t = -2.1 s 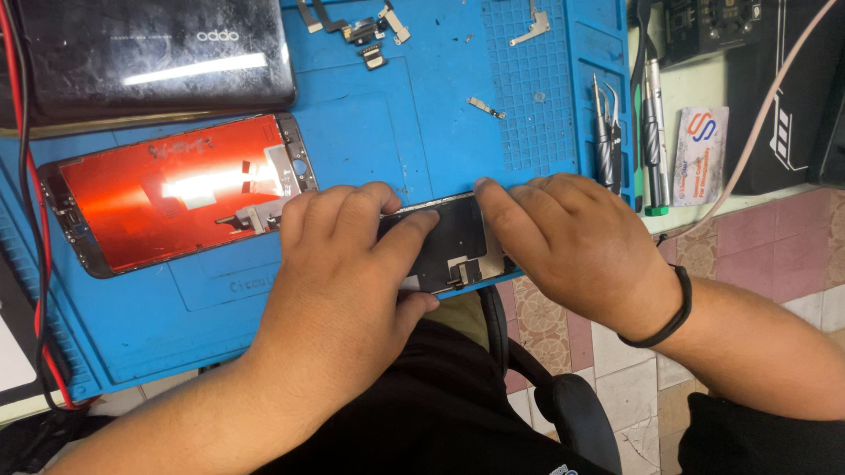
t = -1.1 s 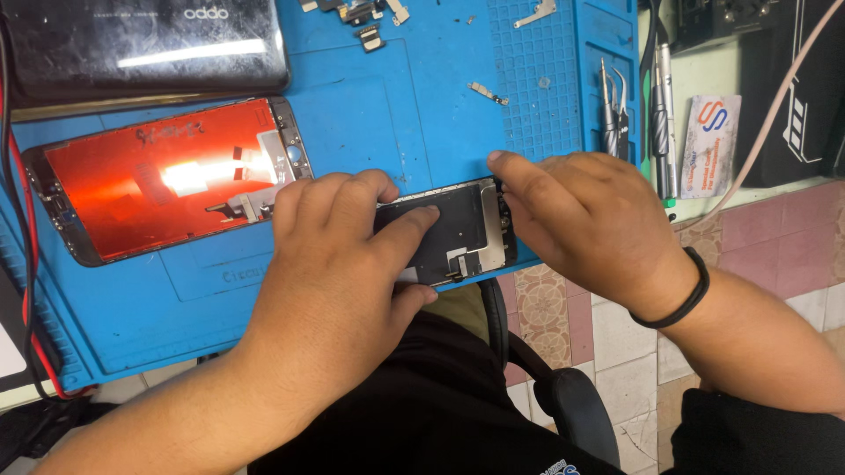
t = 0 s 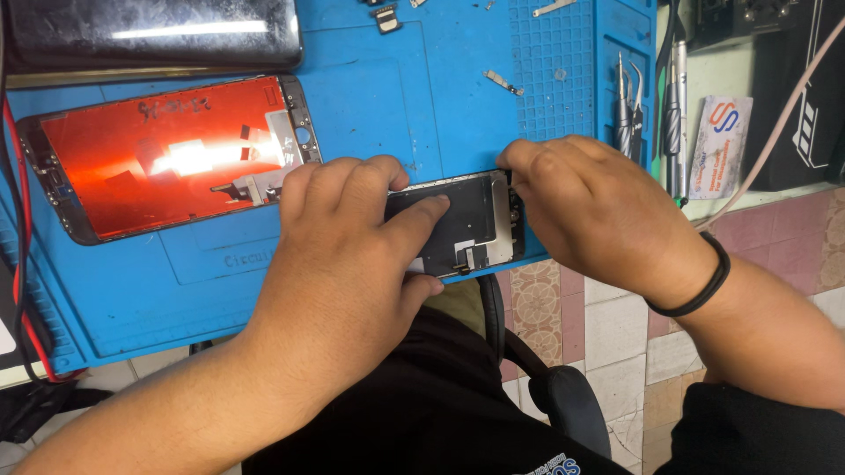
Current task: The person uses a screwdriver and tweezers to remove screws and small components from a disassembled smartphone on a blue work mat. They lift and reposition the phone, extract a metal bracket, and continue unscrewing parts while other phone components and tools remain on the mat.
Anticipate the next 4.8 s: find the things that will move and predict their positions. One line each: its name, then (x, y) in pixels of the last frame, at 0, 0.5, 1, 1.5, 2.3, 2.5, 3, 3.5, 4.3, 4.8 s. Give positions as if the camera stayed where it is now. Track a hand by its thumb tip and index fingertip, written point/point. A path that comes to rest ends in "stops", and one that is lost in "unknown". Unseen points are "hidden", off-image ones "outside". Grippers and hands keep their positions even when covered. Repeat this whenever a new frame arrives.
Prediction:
curved tweezers with black grip: (638, 116) (638, 116) (638, 116) (667, 137) (614, 227) (611, 227) (615, 217) (618, 195) (613, 202) (602, 203)
left hand: (434, 288)/(441, 206) (433, 289)/(442, 207) (470, 286)/(485, 192) (460, 263)/(517, 189) (471, 272)/(498, 170) (470, 271)/(496, 170) (472, 275)/(496, 171) stops
right hand: (522, 183)/(515, 165) (519, 181)/(516, 164) (660, 119)/(668, 100) (656, 115)/(665, 100) (562, 225)/(557, 207) (560, 222)/(555, 204) (553, 223)/(565, 207) (562, 186)/(564, 189) (556, 196)/(564, 191) (553, 190)/(555, 187)

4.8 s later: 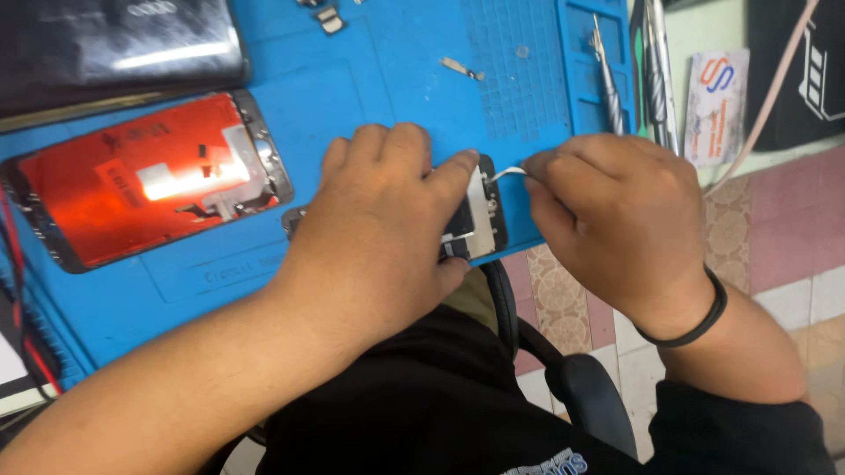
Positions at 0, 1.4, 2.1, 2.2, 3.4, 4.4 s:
curved tweezers with black grip: (558, 181) (565, 181) (564, 169) (563, 167) (560, 154) (558, 165)
right hand: (532, 170)/(533, 167) (523, 182)/(532, 171) (521, 177)/(525, 160) (521, 173)/(526, 162) (514, 173)/(531, 159) (511, 174)/(532, 166)

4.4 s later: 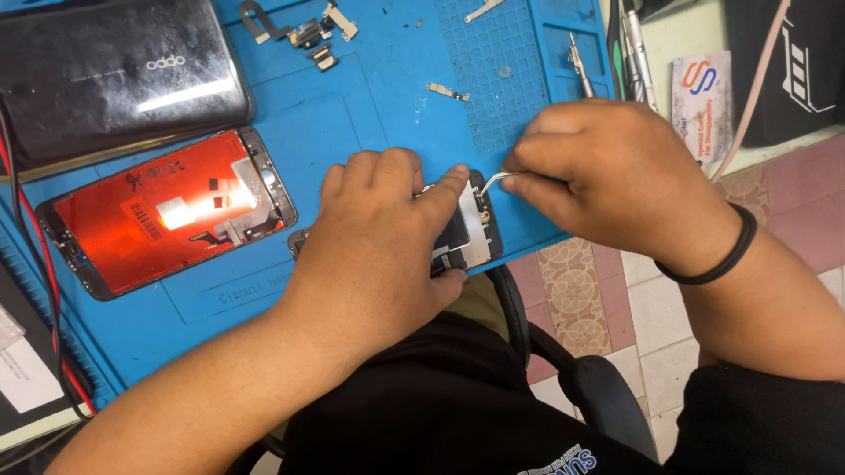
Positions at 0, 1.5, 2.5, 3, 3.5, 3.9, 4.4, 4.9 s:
curved tweezers with black grip: (549, 174) (545, 170) (546, 169) (548, 177) (545, 163) (548, 172) (551, 190) (550, 195)
right hand: (505, 185)/(525, 177) (502, 186)/(518, 178) (500, 188)/(516, 169) (501, 188)/(515, 171) (502, 184)/(516, 170) (502, 189)/(518, 170) (510, 188)/(533, 190) (509, 193)/(535, 193)

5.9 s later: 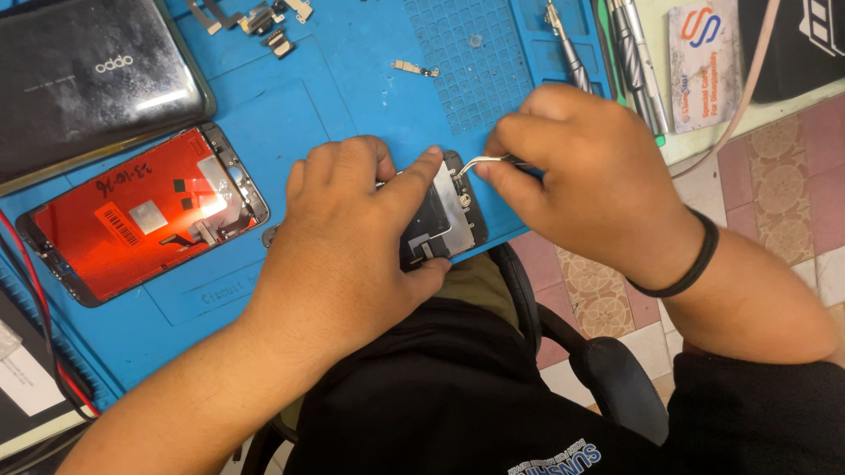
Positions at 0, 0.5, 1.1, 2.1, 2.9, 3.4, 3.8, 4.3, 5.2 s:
curved tweezers with black grip: (528, 165) (516, 144) (518, 147) (522, 141) (543, 124) (542, 135) stops
left hand: (437, 268)/(436, 156) (438, 272)/(433, 160) (432, 264)/(445, 157) (436, 268)/(454, 174) (426, 279)/(435, 148) (423, 280)/(440, 141) (426, 279)/(449, 155) (427, 280)/(455, 163) (427, 266)/(461, 177)
right hand: (483, 171)/(502, 158) (481, 164)/(496, 141) (465, 165)/(487, 145) (480, 166)/(505, 140) (491, 137)/(495, 108) (473, 188)/(477, 173) (470, 184)/(487, 178) (472, 180)/(494, 176) (475, 189)/(481, 177)

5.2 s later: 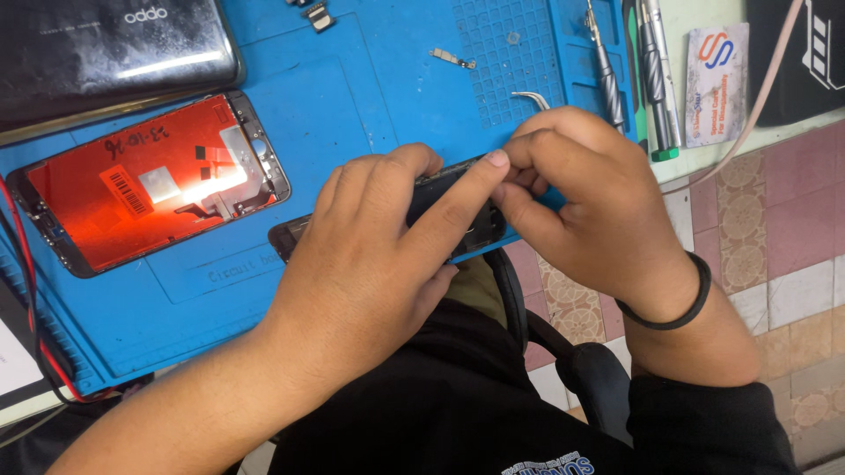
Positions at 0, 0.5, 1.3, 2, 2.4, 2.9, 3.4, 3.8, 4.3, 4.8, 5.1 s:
black phone screen assembly with metal backplate: (393, 222) (394, 223) (397, 230) (398, 233) (388, 220) (386, 218) (385, 215) (383, 218) (382, 226) (350, 207) (342, 238)
small home button with flex cable: hidden hidden (515, 208) (534, 161) outside stops
left hand: (447, 255)/(501, 164) (448, 245)/(504, 166) (447, 273)/(499, 164) (440, 285)/(486, 172) (436, 268)/(468, 122) (412, 283)/(402, 139) (412, 279)/(401, 155) (411, 282)/(387, 163) (418, 225)/(376, 208) (331, 182)/(324, 141) (337, 230)/(326, 156)
right hand: (497, 183)/(508, 171) (497, 195)/(508, 180) (515, 213)/(493, 162) (528, 174)/(529, 109) (525, 9)/(538, 1) (547, 163)/(565, 129) (578, 180)/(603, 148) (485, 235)/(505, 175) (501, 231)/(524, 184) (590, 114)/(619, 90) (608, 106)/(622, 97)

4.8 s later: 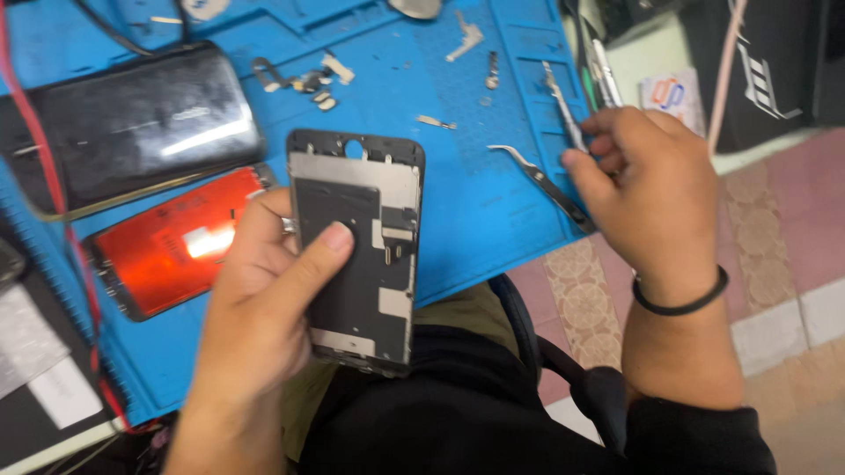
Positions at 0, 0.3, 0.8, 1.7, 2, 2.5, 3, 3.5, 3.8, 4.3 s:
black phone screen assembly with metal backplate: (357, 251) (351, 278) (335, 293) (278, 295) (276, 301) (281, 299) (284, 295) (294, 279) (294, 271) (287, 263)
silver screwdriver with green cap: (605, 95) (605, 95) (605, 95) (605, 95) (621, 111) (629, 116) (672, 117) (403, 310) (338, 337) (353, 365)
left hand: (339, 231)/(333, 197) (346, 271)/(336, 209) (327, 286)/(328, 215) (270, 300)/(260, 226) (272, 312)/(249, 213) (294, 312)/(261, 221) (304, 312)/(258, 214) (325, 300)/(271, 204) (321, 292)/(269, 201) (334, 301)/(247, 183)
right hand: (565, 154)/(588, 133) (581, 147)/(593, 138) (577, 145)/(592, 136) (707, 140)/(715, 134) (614, 157)/(617, 151) (646, 148)/(641, 130) (657, 137)/(671, 136) (548, 313)/(527, 277) (506, 319)/(494, 301) (509, 363)/(508, 326)

